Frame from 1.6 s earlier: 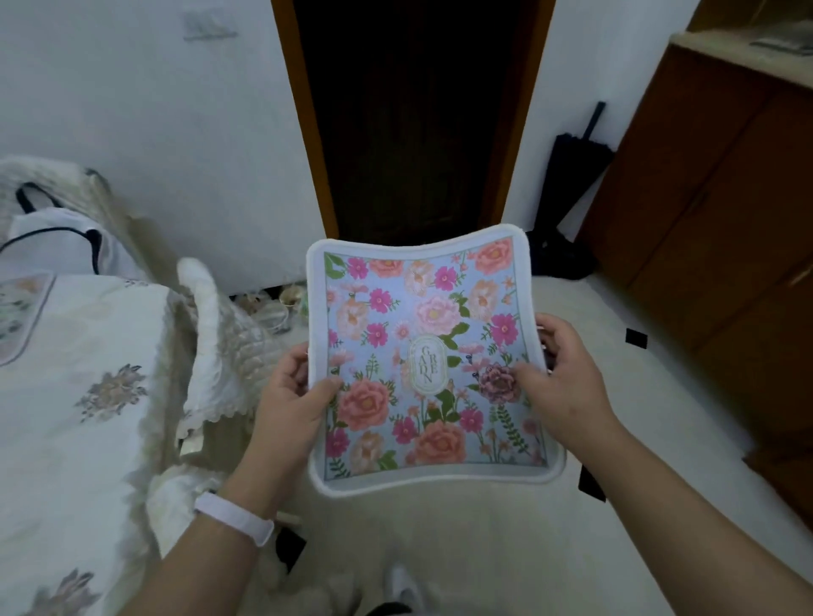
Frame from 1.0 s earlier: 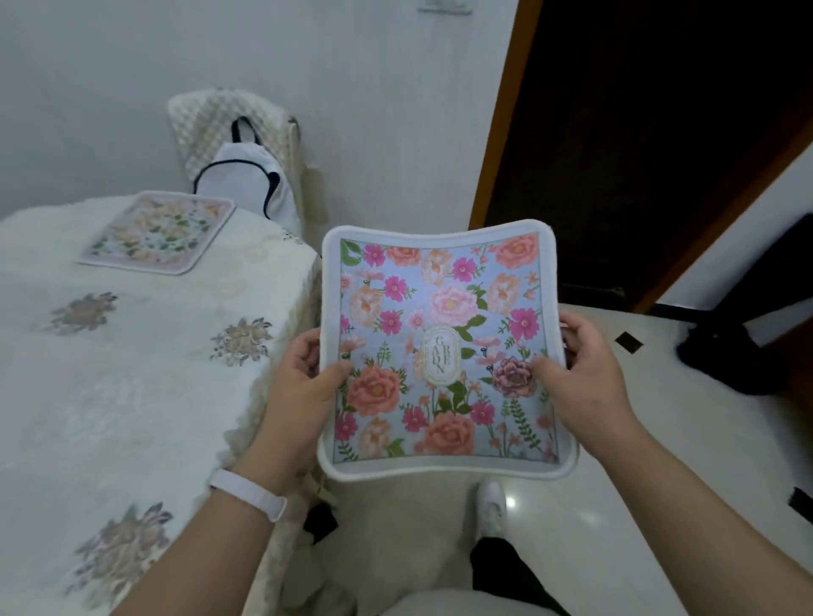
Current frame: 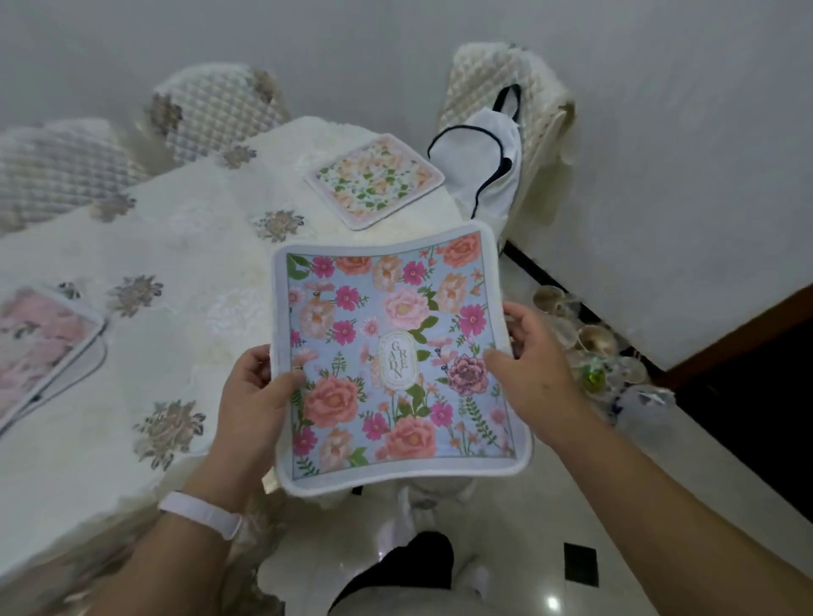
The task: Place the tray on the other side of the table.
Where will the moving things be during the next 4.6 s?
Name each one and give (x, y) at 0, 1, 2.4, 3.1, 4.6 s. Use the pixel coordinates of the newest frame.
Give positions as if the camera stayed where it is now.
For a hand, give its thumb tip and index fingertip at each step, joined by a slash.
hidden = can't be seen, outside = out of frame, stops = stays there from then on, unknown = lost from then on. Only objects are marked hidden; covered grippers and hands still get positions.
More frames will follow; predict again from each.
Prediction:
blue floral tray: (398, 361) (301, 278) (330, 293) (327, 289) (302, 304)
left hand: (299, 370)/(290, 358) (247, 319)/(240, 317) (322, 387)/(285, 359) (320, 373)/(287, 350) outside
right hand: (485, 350)/(488, 310) (370, 251)/(365, 229) (406, 331)/(392, 287) (403, 328)/(388, 287) (133, 534)/(92, 511)

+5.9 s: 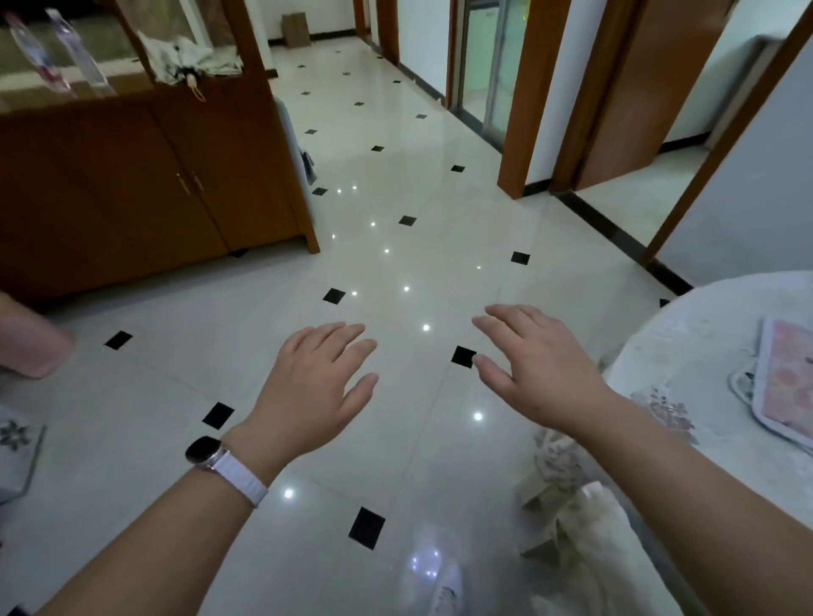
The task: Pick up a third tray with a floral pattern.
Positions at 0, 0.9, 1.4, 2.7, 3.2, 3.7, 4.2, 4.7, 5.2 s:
pink floral tray: (788, 378) (788, 378) (788, 378) (788, 378) (788, 378) (788, 378) (788, 378) outside outside
left hand: (368, 374)/(363, 349) (424, 179)/(429, 175) (476, 158)/(483, 154) (771, 161)/(782, 166) outside outside outside outside outside
right hand: (481, 356)/(484, 327) (473, 190)/(484, 183) (510, 154)/(524, 151) (799, 181)/outside outside outside outside (766, 317)/(762, 342) (757, 316)/(754, 339)

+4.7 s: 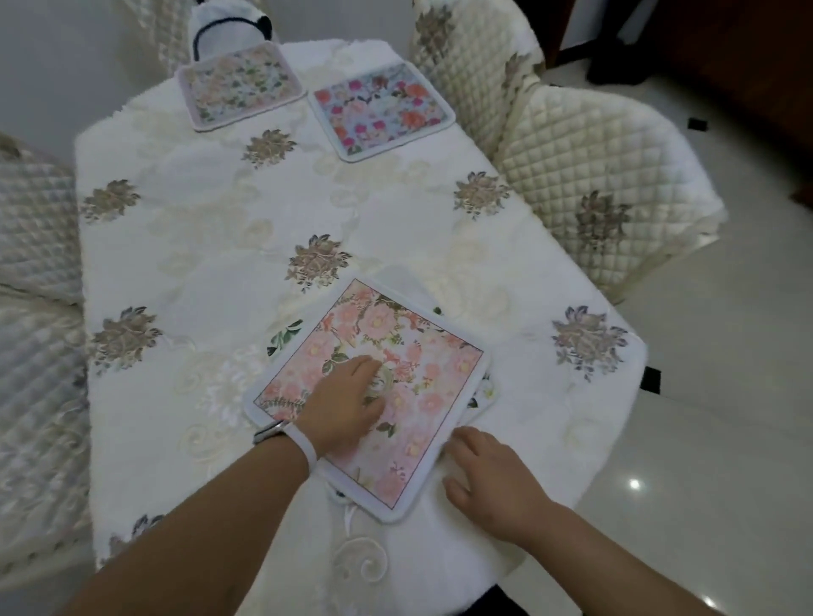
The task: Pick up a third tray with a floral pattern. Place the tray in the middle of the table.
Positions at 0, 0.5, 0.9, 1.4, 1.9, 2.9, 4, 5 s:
pink floral tray: (375, 387) (374, 381) (362, 398) (326, 428) (328, 461) (388, 508) outside outside
left hand: (381, 397)/(378, 363) (421, 351)/(428, 304) (413, 336)/(393, 318) (311, 332)/(297, 346) (243, 426)/(236, 442) (280, 498)/(277, 485) outside outside
right hand: (449, 481)/(447, 453) (440, 498)/(446, 465) (433, 483)/(446, 458) (416, 475)/(422, 465) (398, 497)/(403, 479) (489, 548)/(492, 524) outside outside

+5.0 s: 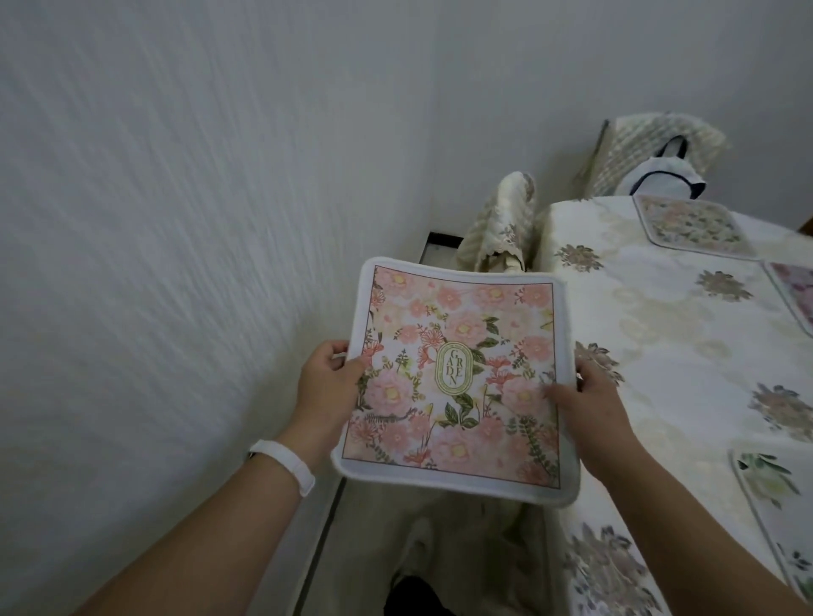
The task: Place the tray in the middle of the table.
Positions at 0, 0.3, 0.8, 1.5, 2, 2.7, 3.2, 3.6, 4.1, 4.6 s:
pink floral tray: (453, 372) (482, 308) (562, 291) (611, 293) (610, 276) (616, 255) (614, 250) (607, 264) (602, 276) (603, 270)
left hand: (365, 356)/(362, 350) (413, 279)/(410, 273) (503, 248)/(507, 244) (578, 232)/(588, 229) (577, 216)/(587, 217) (596, 197)/(604, 198) (608, 197)/(615, 198) (606, 214)/(611, 216) (593, 225)/(602, 224) (551, 225)/(579, 231)
right hand: (547, 386)/(548, 362) (562, 317)/(566, 305) (644, 304)/(651, 297) (663, 306)/(675, 306) (656, 281)/(669, 278) (645, 266)/(656, 267) (633, 255)/(639, 256) (625, 269)/(632, 271) (606, 286)/(624, 302) (557, 272)/(596, 289)

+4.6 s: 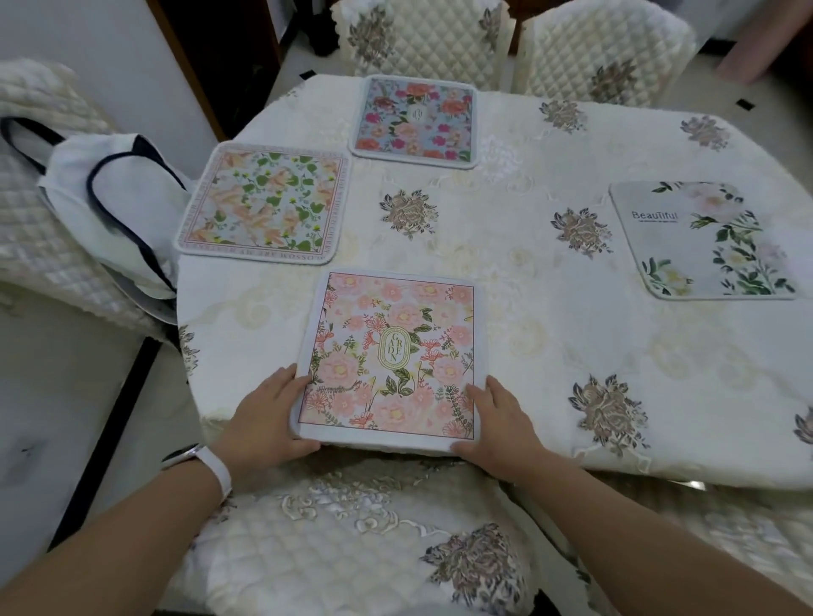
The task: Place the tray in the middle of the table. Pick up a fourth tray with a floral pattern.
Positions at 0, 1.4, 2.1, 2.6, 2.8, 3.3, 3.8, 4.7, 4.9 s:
left hand: (324, 445)/(305, 376) (332, 389)/(321, 352) (496, 375)/(477, 329) (766, 386)/(716, 338) (798, 394)/(746, 338) outside/(802, 335) outside outside outside
right hand: (449, 442)/(469, 380) (467, 398)/(478, 366) (626, 382)/(609, 338) outside outside outside outside outside outside

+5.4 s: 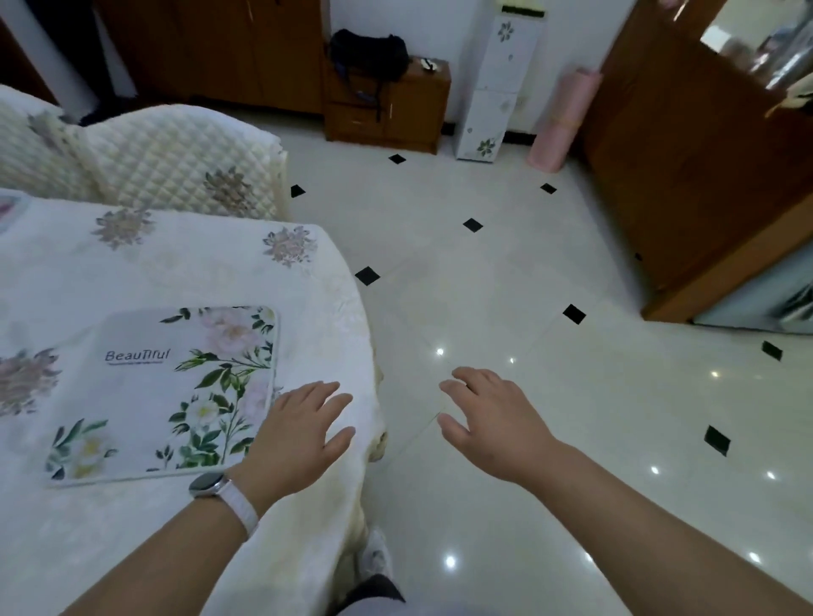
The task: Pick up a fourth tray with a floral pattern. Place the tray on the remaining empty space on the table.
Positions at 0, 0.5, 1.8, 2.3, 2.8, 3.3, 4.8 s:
white floral tray lettered "Beautiful": (169, 391) (169, 391) (179, 387) (182, 384) (196, 395) (208, 380) (471, 180)
left hand: (346, 431)/(340, 409) (248, 410)/(241, 398) (73, 402)/(44, 421) (71, 415)/(53, 425) (76, 441)/(84, 451) (79, 437)/(73, 440) (416, 190)/(413, 180)
right hand: (443, 411)/(443, 384) (319, 375)/(315, 353) (257, 348)/(255, 337) (251, 370)/(229, 355) (273, 363)/(243, 351) (304, 356)/(273, 340) (521, 173)/(520, 157)

